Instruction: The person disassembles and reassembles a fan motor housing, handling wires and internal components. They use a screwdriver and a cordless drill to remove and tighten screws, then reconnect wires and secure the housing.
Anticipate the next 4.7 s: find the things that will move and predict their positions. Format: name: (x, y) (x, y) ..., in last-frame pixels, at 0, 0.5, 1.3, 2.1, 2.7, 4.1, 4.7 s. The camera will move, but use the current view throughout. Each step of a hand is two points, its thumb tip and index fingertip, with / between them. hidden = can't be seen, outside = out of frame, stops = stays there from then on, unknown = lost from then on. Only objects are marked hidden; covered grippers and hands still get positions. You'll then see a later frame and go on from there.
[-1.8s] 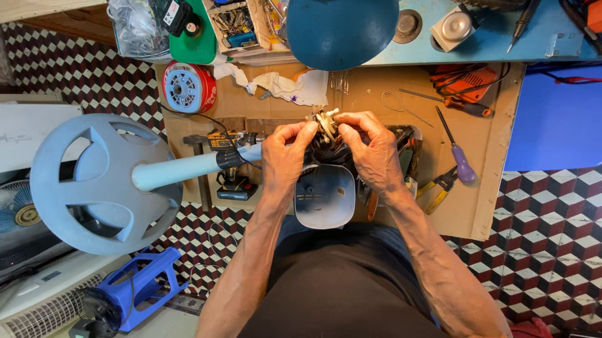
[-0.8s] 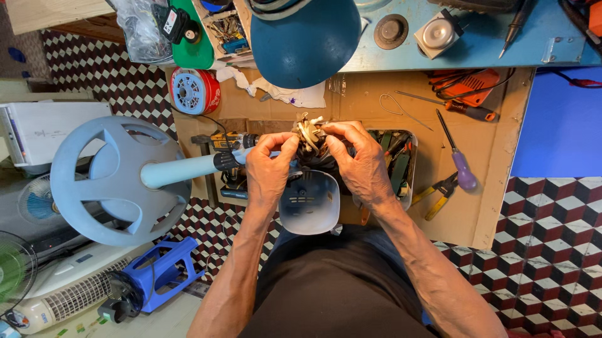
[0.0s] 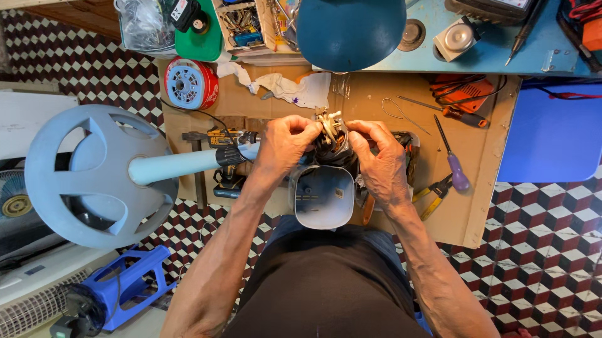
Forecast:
light blue plastic motor cover: (324, 197) (324, 197) (324, 197) (324, 197) (324, 197) (324, 197) (261, 200)
light blue fan with exposed motor: (330, 139) (319, 146) (305, 144) stops
left hand: (319, 124)/(318, 130) (307, 133)/(312, 135) (294, 185)/(309, 195) (280, 181)/(301, 178) (283, 143)/(286, 134) (276, 165)/(277, 159) (227, 143)/(269, 156)
right hand: (352, 135)/(350, 125) (329, 149)/(329, 140) (300, 198)/(304, 188) (363, 210)/(366, 208) (391, 195)/(395, 189) (340, 173)/(346, 160) (275, 201)/(280, 204)

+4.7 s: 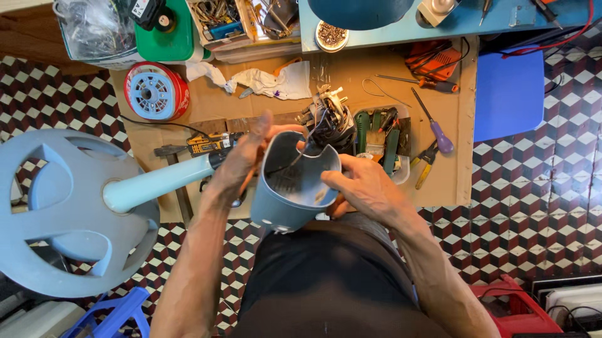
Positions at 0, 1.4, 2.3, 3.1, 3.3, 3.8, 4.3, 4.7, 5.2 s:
light blue plastic motor cover: (293, 184) (281, 77) stops
light blue fan with exposed motor: (330, 120) (331, 120) (331, 117) (337, 103) (336, 101) (329, 102) stops
left hand: (261, 118)/(299, 132) (313, 121)/(310, 107) (318, 109)/(311, 104) (328, 89)/(319, 85) (327, 90)/(320, 85) (322, 95)/(316, 90) stops
right hand: (324, 173)/(322, 180) (349, 113)/(347, 108) (356, 123)/(352, 118) (371, 93)/(367, 85) (369, 93)/(364, 86) (358, 98)/(350, 88) (356, 94)/(347, 92) (366, 95)/(351, 93) (369, 93)/(354, 90)

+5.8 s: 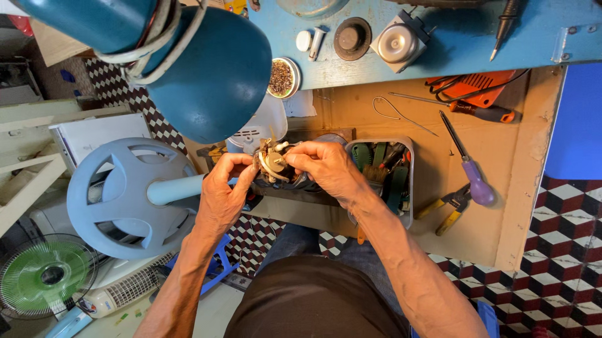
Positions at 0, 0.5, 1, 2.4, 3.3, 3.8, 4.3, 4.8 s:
light blue fan with exposed motor: (274, 162) (277, 163) (276, 162) (278, 164) (266, 185) (267, 183) (254, 186) (255, 182)
left hand: (253, 169)/(251, 163) (257, 169)/(250, 154) (259, 172)/(257, 139) (257, 166)/(259, 151) (250, 169)/(244, 163) (250, 165)/(248, 160) (247, 172)/(248, 153) (250, 149)/(261, 140)
right hand: (291, 157)/(286, 160) (294, 159)/(289, 158) (284, 183)/(287, 176) (288, 182)/(291, 176) (284, 188)/(293, 181) (290, 188)/(293, 182) (305, 220)/(309, 212) (253, 176)/(263, 168)

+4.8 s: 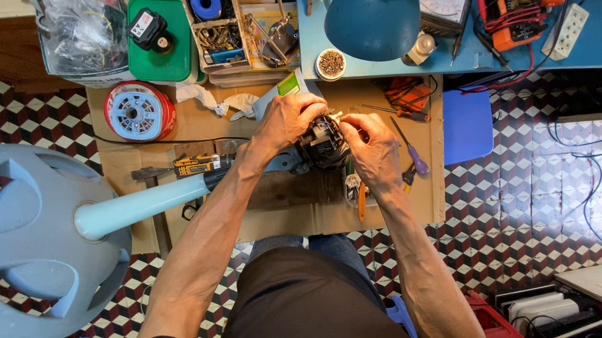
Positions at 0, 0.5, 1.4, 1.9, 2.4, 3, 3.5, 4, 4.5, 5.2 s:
light blue fan with exposed motor: (325, 141) (321, 140) (323, 138) (325, 136) (326, 133) (330, 134) (327, 136) (330, 137) (332, 140) (337, 141)
left hand: (323, 106)/(324, 101) (320, 106)/(321, 101) (277, 108)/(281, 102) (308, 120)/(309, 116) (309, 120)/(306, 112) (312, 112)/(309, 107) (303, 117)/(305, 106) (321, 128)/(317, 124) (330, 131)/(328, 127) (325, 128)/(324, 122)
right hand: (344, 125)/(344, 120) (339, 124)/(339, 119) (343, 121)/(344, 116) (341, 121)/(341, 117) (341, 119)/(343, 115) (342, 119)/(342, 114) (345, 134)/(347, 127) (347, 139)/(346, 133) (348, 141)/(348, 137) (353, 159)/(350, 154)

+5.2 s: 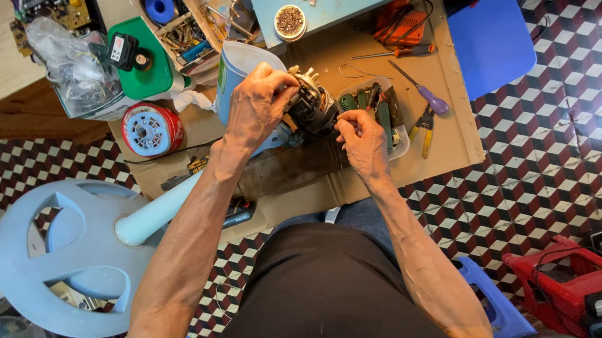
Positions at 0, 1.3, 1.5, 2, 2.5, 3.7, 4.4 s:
light blue fan with exposed motor: (311, 103) (309, 97) (307, 95) (307, 94) hidden (342, 98) (338, 93)
black flashlight with orange rim and white label: (128, 53) (128, 53) (128, 53) (128, 53) (138, 12) (397, 157) (372, 139)
left hand: (295, 91)/(294, 86) (292, 73)/(290, 72) (291, 71)/(291, 72) (298, 71)/(297, 61) (307, 85)/(308, 73) (329, 65)/(327, 66) (328, 71)/(328, 67)
right hand: (341, 122)/(340, 119) outside outside (162, 35)/outside (152, 39)/(128, 27) (376, 154)/(427, 137) (353, 136)/(399, 123)

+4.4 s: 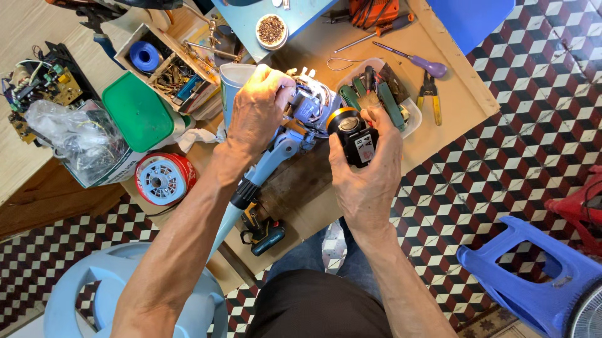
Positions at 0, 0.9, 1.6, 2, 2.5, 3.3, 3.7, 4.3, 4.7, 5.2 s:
light blue fan with exposed motor: (310, 103) (304, 97) (305, 94) (305, 98) (297, 91) (288, 81) (293, 92) (307, 69) (307, 69) (296, 59)
black flashlight with orange rim and white label: (354, 136) (317, 122) (353, 119) (355, 128) (352, 128) outside outside outside hidden hidden
purple-handled screwdriver: (416, 60) (416, 60) (416, 60) (416, 60) (416, 60) (416, 60) (416, 60) (416, 60) (416, 60) (437, 23)
left hand: (292, 87)/(290, 83) (284, 89)/(284, 83) (285, 81)/(283, 75) (281, 84)/(278, 77) (299, 137)/(296, 125) (294, 96)/(280, 95) (289, 94)/(274, 91) (330, 108)/(314, 110) (354, 75)/(338, 81) (308, 57)/(295, 63)
right hand: (333, 139)/(373, 110) (308, 140)/(316, 103) (333, 125)/(369, 100) (335, 136)/(373, 107) (333, 136)/(363, 102) outside outside outside (435, 51)/(436, 42) (454, 33)/(447, 36)

